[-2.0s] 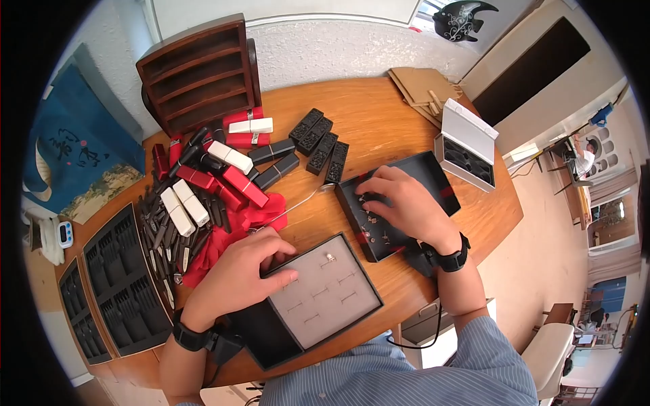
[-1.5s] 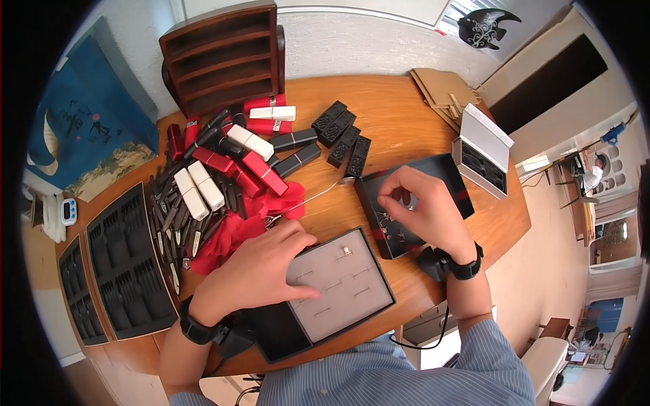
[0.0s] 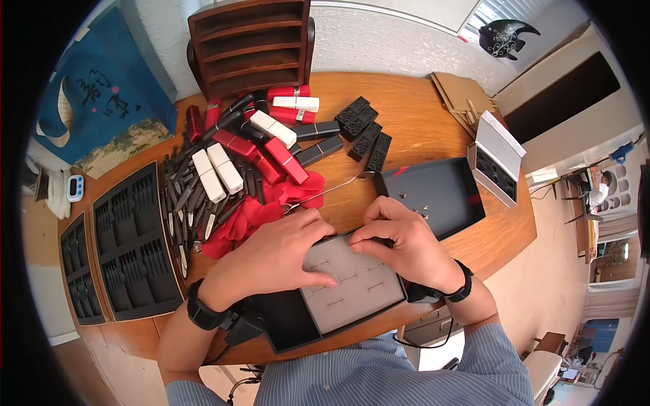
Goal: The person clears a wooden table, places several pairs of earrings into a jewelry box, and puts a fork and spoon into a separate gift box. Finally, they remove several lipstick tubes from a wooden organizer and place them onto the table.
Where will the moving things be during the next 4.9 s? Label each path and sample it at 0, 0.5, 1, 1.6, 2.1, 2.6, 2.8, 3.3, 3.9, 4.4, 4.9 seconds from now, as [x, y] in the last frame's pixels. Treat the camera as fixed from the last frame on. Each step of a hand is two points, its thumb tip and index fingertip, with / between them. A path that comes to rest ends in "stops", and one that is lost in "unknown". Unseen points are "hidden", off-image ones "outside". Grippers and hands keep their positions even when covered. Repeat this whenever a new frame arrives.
left hand: [331, 286]/[326, 236] [331, 286]/[327, 235] [330, 279]/[326, 236] [328, 263]/[324, 236] [330, 273]/[324, 236] unknown
right hand: [356, 251]/[353, 239] [356, 251]/[358, 240] [418, 187]/[419, 178] [408, 202]/[411, 195] [396, 238]/[390, 231] [392, 269]/[388, 264] [389, 267]/[386, 263] [378, 268]/[377, 261] [420, 208]/[420, 199] [414, 222]/[414, 212] [417, 209]/[420, 204]

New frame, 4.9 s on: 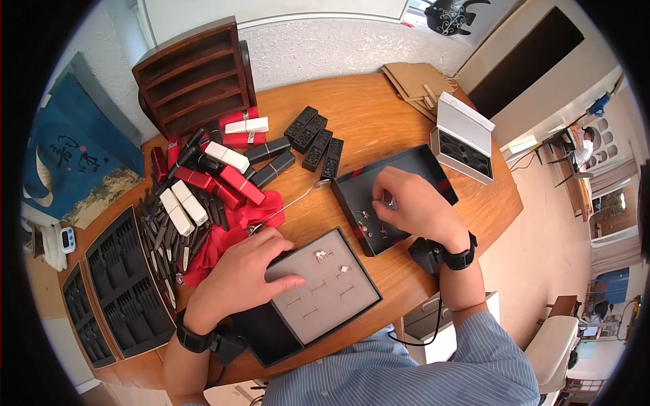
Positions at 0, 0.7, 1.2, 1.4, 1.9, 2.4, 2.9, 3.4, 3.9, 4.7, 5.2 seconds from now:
right hand: [378, 207]/[380, 202] [358, 227]/[354, 217] [346, 278]/[340, 273] [348, 279]/[343, 275] [338, 274]/[337, 269] [348, 239]/[347, 229] [383, 217]/[384, 209] [368, 235]/[365, 225] [339, 272]/[333, 262] [326, 292]/[326, 285] [331, 275]/[326, 265]

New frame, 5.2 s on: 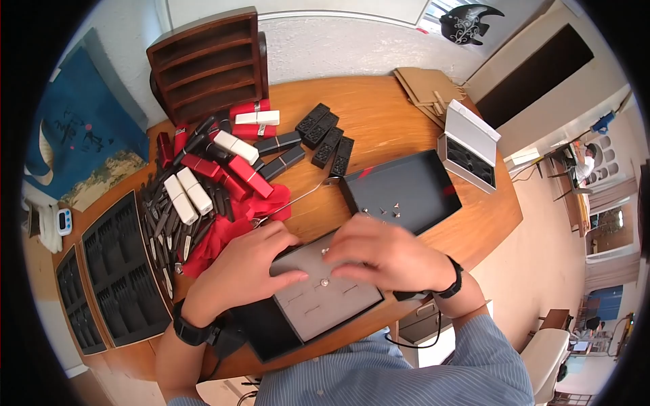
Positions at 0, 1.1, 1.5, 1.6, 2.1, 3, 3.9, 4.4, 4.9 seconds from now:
round stud earring: hidden [397, 215] hidden hidden hidden [314, 287] stops
left hand: [304, 279]/[294, 247] [302, 279]/[294, 246] [300, 279]/[292, 246] [301, 279]/[293, 246] [301, 279]/[291, 246] [296, 277]/[294, 246] [300, 271]/[292, 247] [297, 266]/[292, 246] [298, 266]/[291, 246]
right hand: [337, 272]/[333, 262] [402, 220]/[405, 207] [397, 215]/[400, 209] [400, 209]/[400, 204] [348, 262]/[347, 258] [321, 295]/[314, 285] [384, 193]/[386, 180] [399, 219]/[397, 201] [399, 223]/[393, 209]

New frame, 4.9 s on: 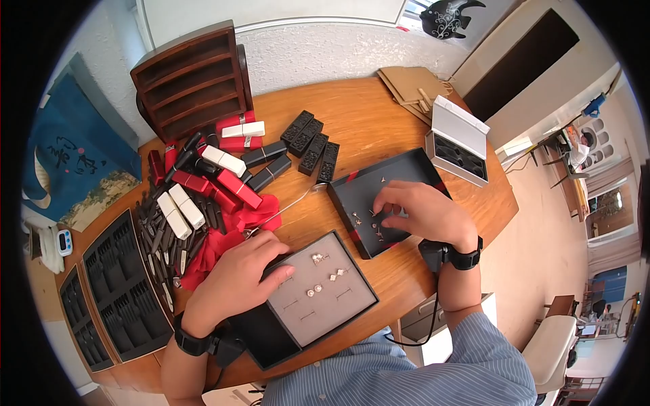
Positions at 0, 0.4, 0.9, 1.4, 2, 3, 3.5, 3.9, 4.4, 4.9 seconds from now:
pearl stud earring: hidden [372, 224] [367, 223] [364, 223] hidden hidden hidden [292, 276] stops
left hand: [290, 273]/[283, 254] [289, 274]/[283, 254] [288, 272]/[283, 254] [289, 272]/[282, 255] [288, 272]/[282, 255] [278, 270]/[285, 251] stops
right hand: [389, 224]/[382, 211] [379, 222]/[376, 216] [377, 223]/[376, 218] [372, 227]/[369, 215] [333, 260]/[333, 249] [301, 279]/[292, 271] [295, 283]/[288, 275] [298, 281]/[289, 273] [305, 281]/[294, 274] [299, 281]/[293, 272]

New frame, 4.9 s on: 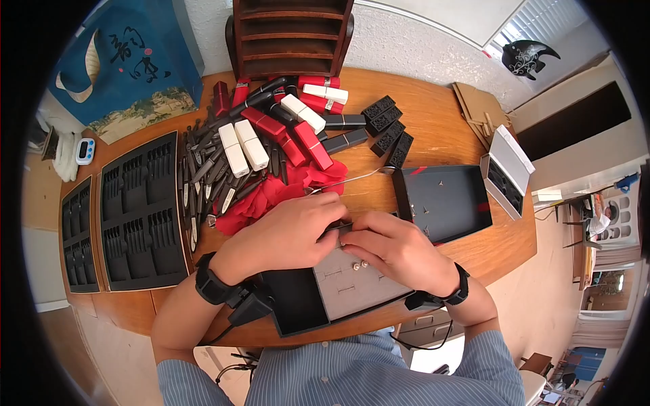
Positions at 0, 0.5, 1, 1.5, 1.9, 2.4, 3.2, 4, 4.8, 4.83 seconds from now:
pearl stud earring: hidden hidden hidden [414, 210] [414, 210] [417, 204] [422, 193] [423, 191] hidden hidden
left hand: [330, 236]/[340, 222] [330, 235]/[342, 220] [330, 235]/[341, 221] [344, 248]/[341, 223] [345, 248]/[341, 222] [349, 232]/[340, 223] unknown
right hand: [352, 253]/[351, 242] [350, 254]/[351, 244] [350, 256]/[349, 245] [424, 183]/[425, 171] [423, 208]/[424, 197] [416, 211]/[414, 203] [427, 198]/[422, 187] stops

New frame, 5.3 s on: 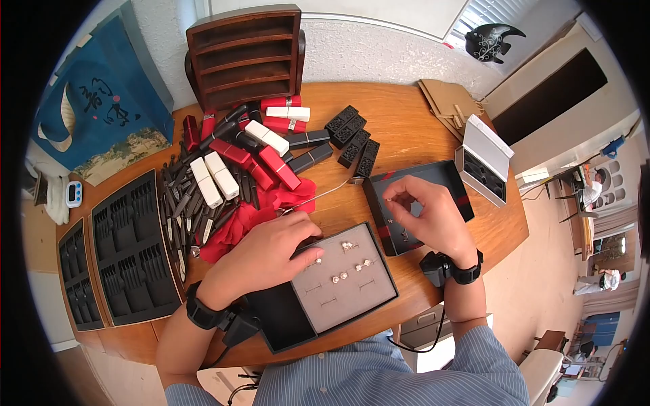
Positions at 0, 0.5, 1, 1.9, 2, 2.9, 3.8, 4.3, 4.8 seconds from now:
small metal earring: hidden hidden hidden hidden hidden [404, 213] [403, 201] [331, 281] [322, 288]
left hand: [318, 253]/[312, 238] [314, 253]/[315, 237] [305, 250]/[311, 238] [308, 249]/[316, 234] [308, 250]/[316, 233] [320, 262]/[317, 233] [321, 258]/[315, 231] stops
right hand: [392, 207]/[389, 198] [330, 277]/[322, 269] [317, 275]/[310, 265] [328, 265]/[325, 252] [332, 270]/[324, 262] [414, 196]/[413, 184] [407, 204]/[410, 200] [344, 284]/[332, 280] [332, 292]/[325, 287]

